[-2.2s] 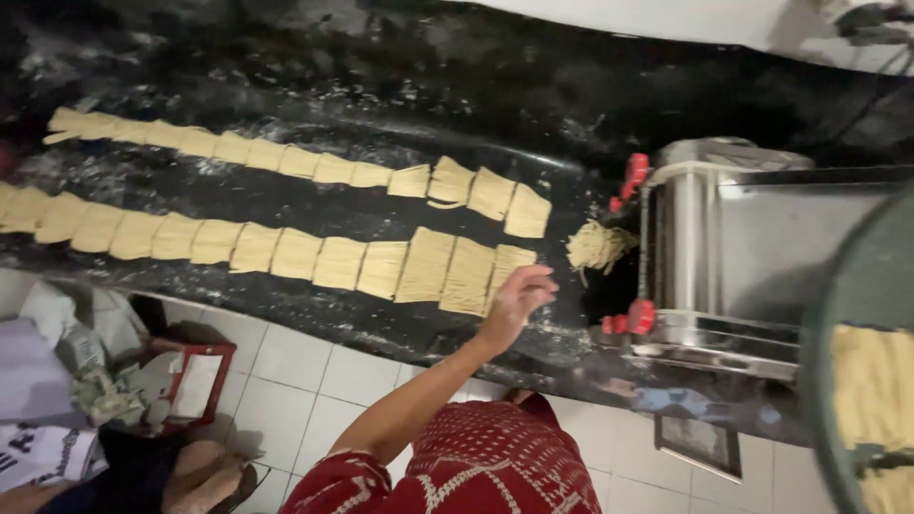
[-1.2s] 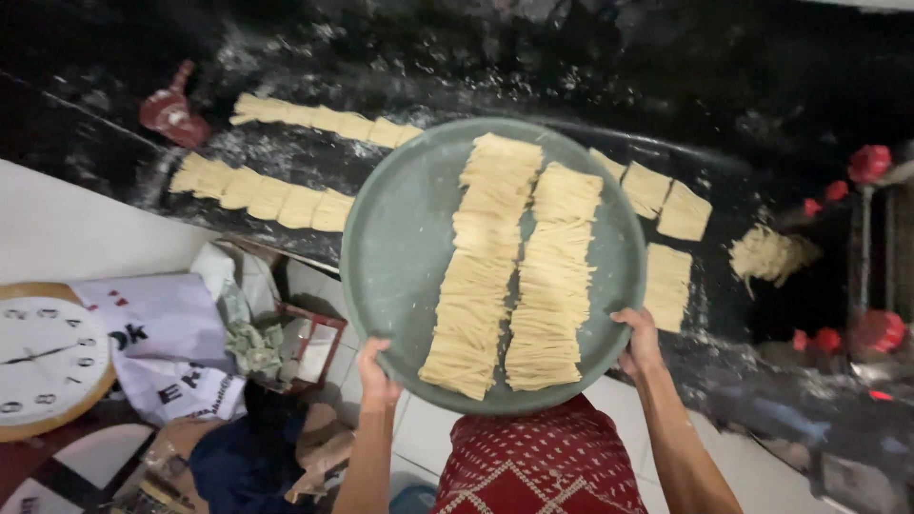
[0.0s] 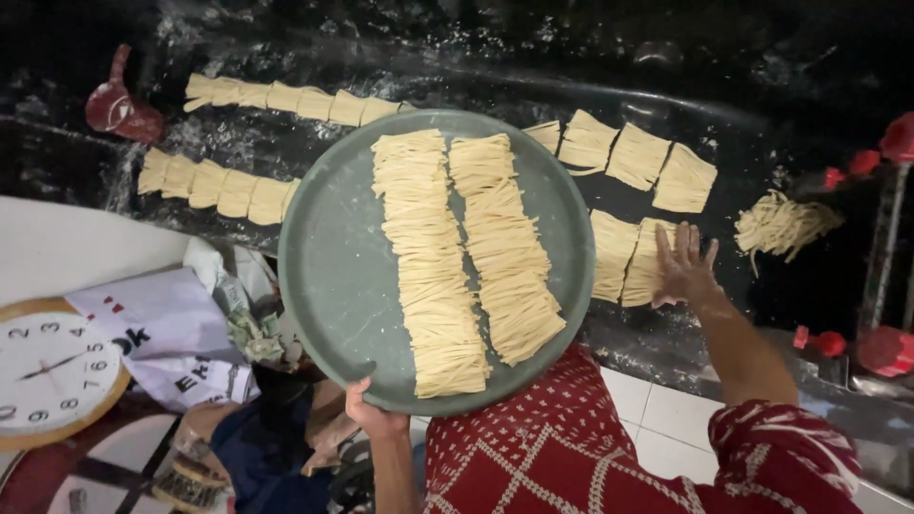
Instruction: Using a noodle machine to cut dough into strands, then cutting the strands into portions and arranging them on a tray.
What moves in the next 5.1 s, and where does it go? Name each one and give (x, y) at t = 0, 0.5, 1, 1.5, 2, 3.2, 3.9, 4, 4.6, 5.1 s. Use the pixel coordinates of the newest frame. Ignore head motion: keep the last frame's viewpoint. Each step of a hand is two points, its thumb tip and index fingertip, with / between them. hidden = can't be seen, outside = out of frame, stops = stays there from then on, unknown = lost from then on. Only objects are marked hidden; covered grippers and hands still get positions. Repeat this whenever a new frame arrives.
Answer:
round gray-green tray: (437, 261) (447, 256) (448, 238) (449, 235) (445, 230) (455, 228) (451, 229) (449, 231) (454, 232) (442, 238)
portion of noodle strands: (651, 263) (643, 270) (637, 291) (640, 298) (657, 293) (338, 279) (342, 283) (351, 280) (360, 279) (364, 284)
left hand: (369, 378)/(360, 344) (369, 370)/(375, 344) (360, 347)/(371, 325) (352, 330)/(371, 306) (355, 327)/(367, 301) (376, 321)/(389, 289) (371, 326)/(388, 294) (367, 326)/(383, 291) (370, 327)/(381, 291) (356, 336)/(372, 302)
right hand: (651, 309)/(660, 226) (644, 291)/(666, 248) (639, 302)/(665, 283) (637, 307)/(662, 298) (654, 310)/(664, 302) (337, 305)/(360, 247) (330, 268)/(362, 249) (339, 273)/(369, 254) (362, 268)/(375, 247) (382, 205)/(376, 183)

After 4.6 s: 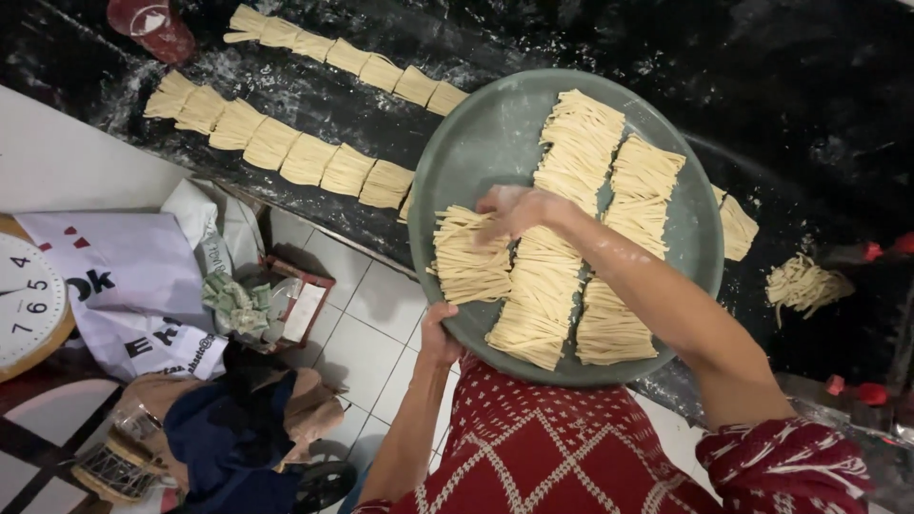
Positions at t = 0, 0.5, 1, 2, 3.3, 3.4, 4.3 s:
round gray-green tray: (566, 227) (549, 231) (464, 240) (482, 240) (504, 222) (512, 221) (535, 210)
portion of noodle strands: (471, 254) (457, 262) (397, 301) (413, 302) (427, 266) (434, 265) (448, 256)
portion of noodle strands: hidden hidden (657, 280) (644, 298) (689, 283) (720, 252) (443, 170)
left hand: (460, 307)/(460, 274) (443, 315)/(450, 284) (396, 364)/(387, 323) (419, 366)/(408, 326) (423, 328)/(422, 289) (429, 323)/(436, 291) (436, 317)/(440, 273)
right hand: (479, 243)/(484, 226) (556, 179)/(553, 156) (637, 328)/(664, 265) (656, 306)/(664, 285) (699, 304)/(690, 284) (738, 273)/(723, 248) (451, 187)/(447, 153)

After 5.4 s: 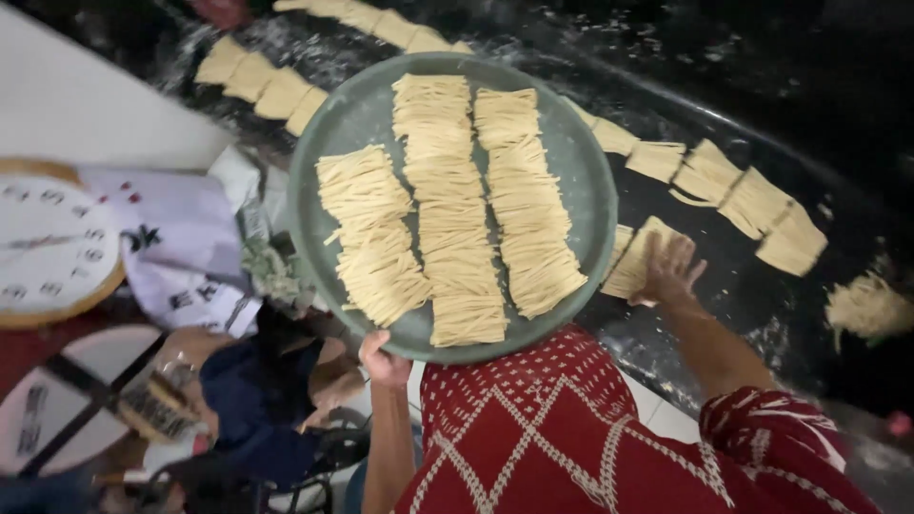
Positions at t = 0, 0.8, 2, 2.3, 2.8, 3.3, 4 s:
round gray-green tray: (453, 208) (470, 199) (475, 195) (479, 201) (499, 202) (497, 193) (492, 201)
portion of noodle strands: (383, 273) (396, 254) (399, 249) (403, 252) (423, 253) (424, 256) (411, 256)
portion of noodle strands: (363, 187) (384, 171) (393, 163) (397, 167) (416, 165) (417, 171) (408, 172)
portion of noodle strands: (638, 260) (624, 277) (634, 287) (703, 258) (414, 89) (401, 111) (404, 114)
left hand: (371, 339)/(368, 306) (384, 314)/(385, 279) (392, 304)/(397, 267) (400, 310)/(409, 275) (416, 314)/(427, 277) (417, 317)/(429, 280) (403, 314)/(415, 278)
right hand: (628, 301)/(653, 231) (622, 300)/(642, 263) (612, 305)/(626, 291) (712, 273)/(715, 248) (431, 128)/(427, 47) (399, 123)/(408, 74) (643, 48)/(711, 12)

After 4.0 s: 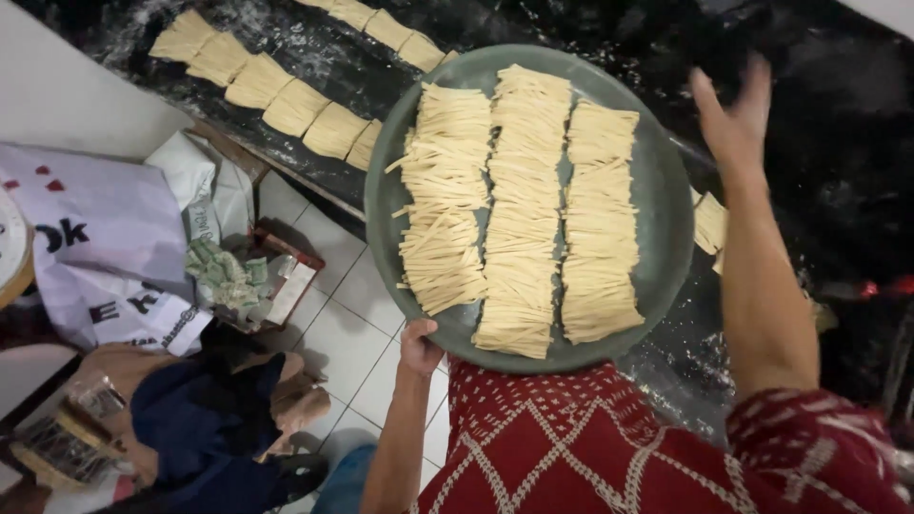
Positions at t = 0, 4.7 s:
left hand: (437, 321)/(443, 284) outside

